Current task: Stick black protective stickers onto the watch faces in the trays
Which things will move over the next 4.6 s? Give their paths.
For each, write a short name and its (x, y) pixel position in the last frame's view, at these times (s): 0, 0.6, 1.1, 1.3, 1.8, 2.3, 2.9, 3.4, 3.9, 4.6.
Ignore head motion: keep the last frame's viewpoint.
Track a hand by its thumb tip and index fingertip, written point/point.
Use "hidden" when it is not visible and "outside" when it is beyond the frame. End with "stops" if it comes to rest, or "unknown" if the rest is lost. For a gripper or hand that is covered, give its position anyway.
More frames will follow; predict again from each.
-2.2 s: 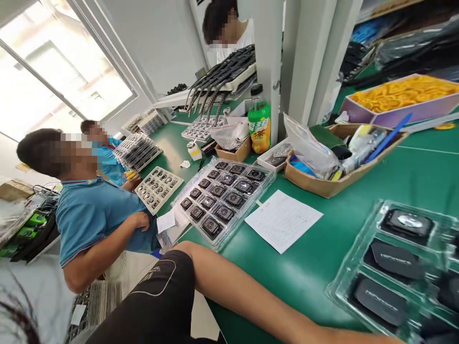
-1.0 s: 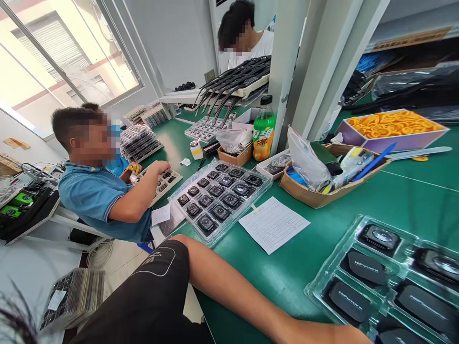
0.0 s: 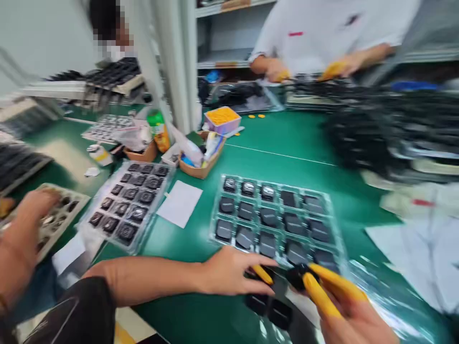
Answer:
black square smartwatch body: (298, 277) (298, 195) stops
black square smartwatch body: (268, 192) (268, 192) (276, 213) (278, 270) (276, 276) (279, 279) (273, 278) (274, 275) (265, 274) (283, 294)
small white wiping cloth: (305, 306) (305, 306) (305, 306) (305, 306) (305, 306) (305, 306) (277, 282) (277, 264) (258, 277) hidden
clear sticker backing sheet: (276, 320) (273, 327) (273, 326) (279, 329) (279, 329) (279, 329) (279, 329) (279, 329) (279, 329) (304, 342)
left hand: (281, 297)/(287, 267) (271, 286)/(280, 269) (275, 288)/(277, 263) (286, 307)/(277, 253) (276, 297)/(284, 267) (280, 300)/(286, 272) (276, 298)/(278, 270) (275, 294)/(276, 269) (276, 297)/(275, 270) (279, 309)/(303, 299)
right hand: (323, 275)/(324, 266) (283, 192)/(286, 189) (272, 211)/(279, 206) (282, 269)/(287, 260) (278, 275)/(273, 273) (369, 312)/(376, 305) (284, 277)/(285, 277) (294, 273)/(294, 275) (293, 274)/(291, 272) (304, 288)/(295, 269)

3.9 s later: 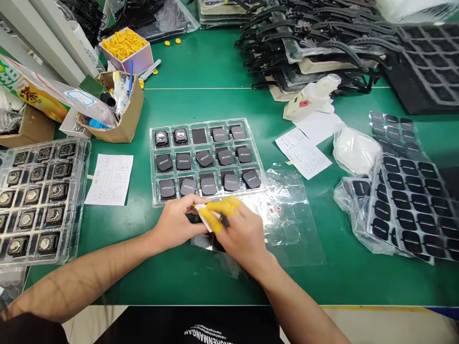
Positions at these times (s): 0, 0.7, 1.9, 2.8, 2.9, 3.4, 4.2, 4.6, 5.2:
black square smartwatch body: (204, 214) (213, 226) (212, 213) (212, 214) (212, 214) (210, 216) (194, 135) (200, 136) (200, 136)
black square smartwatch body: (180, 136) (180, 136) (180, 136) (180, 136) (180, 136) (180, 136) (180, 136) (195, 167) (212, 215)
small white wiping cloth: (204, 216) hidden hidden (253, 192) stops
clear sticker backing sheet: (219, 250) (235, 247) (220, 251) (219, 256) (219, 256) (219, 256) (203, 249) (205, 252) (224, 256)
black protective sticker: hidden hidden (231, 206) (213, 215) (213, 215) (212, 218) (203, 162) (200, 136) (200, 136)
left hand: (215, 226)/(211, 206) (217, 235)/(227, 221) (214, 226)/(215, 205) (216, 226)/(216, 205) (216, 226)/(216, 204) (213, 227)/(217, 208) (214, 226)/(213, 199) (218, 227)/(210, 194) (215, 227)/(215, 206)
right hand: (222, 202)/(221, 202) (231, 209)/(221, 199) (233, 194)/(236, 196) (213, 208)/(217, 210) (214, 207)/(219, 210) (210, 205)/(212, 198) (182, 140)/(188, 133) (186, 171)/(199, 165) (254, 215)/(252, 219)

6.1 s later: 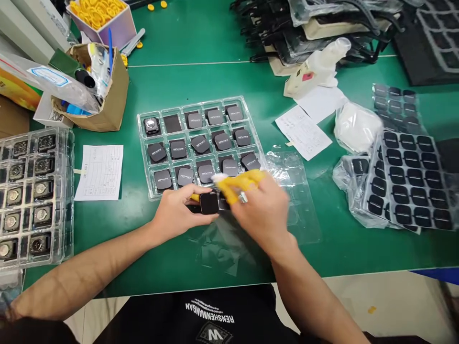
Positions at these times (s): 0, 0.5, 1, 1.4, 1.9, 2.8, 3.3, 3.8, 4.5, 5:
black square smartwatch body: (209, 203) (212, 209) (210, 203) (212, 207) (213, 207) (210, 205) (174, 128) stops
black square smartwatch body: (151, 125) (151, 125) (151, 125) (151, 125) (151, 125) (151, 125) (151, 125) (184, 148) (205, 176) (207, 195)
small white wiping cloth: (219, 179) (234, 184) (247, 189) stops
clear sticker backing sheet: (224, 244) (232, 245) (206, 242) (206, 242) (206, 242) (206, 242) (206, 242) (193, 235) (228, 238) (228, 238)
black protective sticker: (224, 202) (234, 202) (222, 204) (211, 206) (211, 206) (210, 203) (173, 128) stops
left hand: (217, 219)/(213, 198) (220, 224)/(216, 199) (219, 218)/(213, 194) (218, 217)/(217, 195) (218, 218)/(215, 194) (216, 220)/(216, 194) (223, 221)/(211, 180) (220, 217)/(211, 179) (210, 198)/(207, 201) (221, 211)/(210, 180)
right hand: (228, 192)/(228, 191) (238, 199)/(236, 195) unknown

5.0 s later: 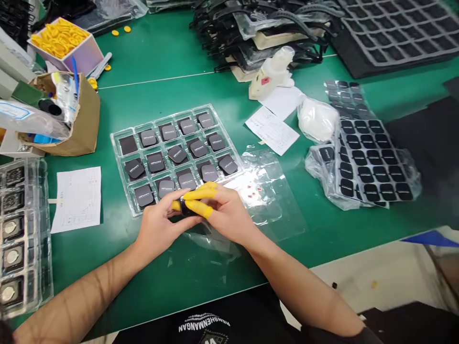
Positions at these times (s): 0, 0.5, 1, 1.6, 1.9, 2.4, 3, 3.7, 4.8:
black square smartwatch body: (186, 205) (192, 210) (192, 214) (196, 223) (197, 221) (196, 224) (201, 230) (197, 228) (199, 231)
small white wiping cloth: (229, 190) (229, 190) (194, 206) hidden hidden hidden hidden hidden hidden
clear sticker backing sheet: (212, 250) (212, 250) (212, 250) (214, 241) (212, 244) (209, 244) (217, 239) (207, 256) (223, 247)
black protective sticker: hidden hidden hidden hidden (208, 195) (197, 200) (204, 214) hidden (203, 209)
left hand: (203, 219)/(190, 189) (199, 221)/(193, 201) (199, 225)/(192, 205) (202, 229)/(198, 214) (204, 229)/(199, 214) (203, 228)/(200, 215) (203, 237)/(204, 226) (205, 233)/(203, 220) (205, 235)/(205, 224)
right hand: (187, 202)/(187, 201) (244, 183)/(250, 177) (193, 213)/(190, 216) (204, 205)/(203, 195) (214, 185)/(219, 186) (203, 200)/(205, 199) (208, 204)/(208, 196) (210, 201)/(213, 187) (207, 200)/(206, 198)

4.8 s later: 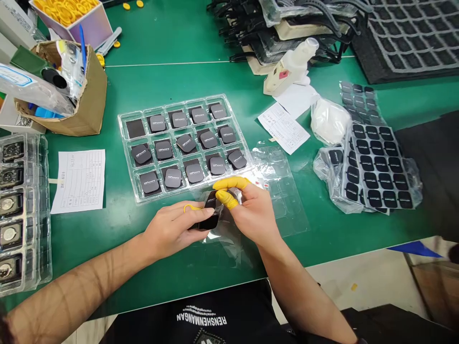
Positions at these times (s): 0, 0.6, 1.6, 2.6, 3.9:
black square smartwatch body: (207, 221) (206, 220) (203, 210) stops
clear sticker backing sheet: (229, 239) (217, 241) (214, 244) stops
black protective sticker: (211, 200) (210, 198) (280, 169) (203, 206) (203, 207)
left hand: (212, 226)/(214, 214) (213, 226)/(212, 211) (209, 219)/(205, 201) (205, 219)/(203, 195) (207, 218)/(204, 200)
right hand: (216, 191)/(215, 189) (216, 183)/(218, 187) (266, 174)/(271, 172) (201, 201)/(209, 197) (205, 192)/(208, 185)

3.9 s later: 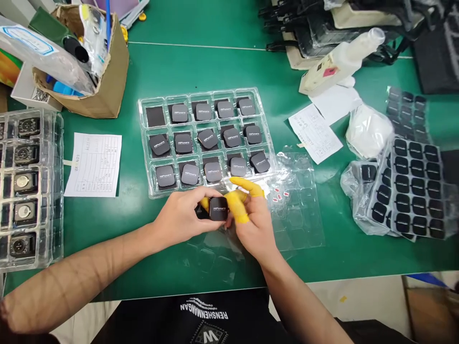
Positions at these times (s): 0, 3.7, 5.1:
clear plastic tray of watches: (18, 186) outside (215, 100)
left hand: (221, 220)/(220, 201) (213, 218)/(219, 214) (215, 205)/(219, 199)
right hand: (224, 194)/(225, 185) (274, 92)/(307, 96) (263, 147)/(264, 134)

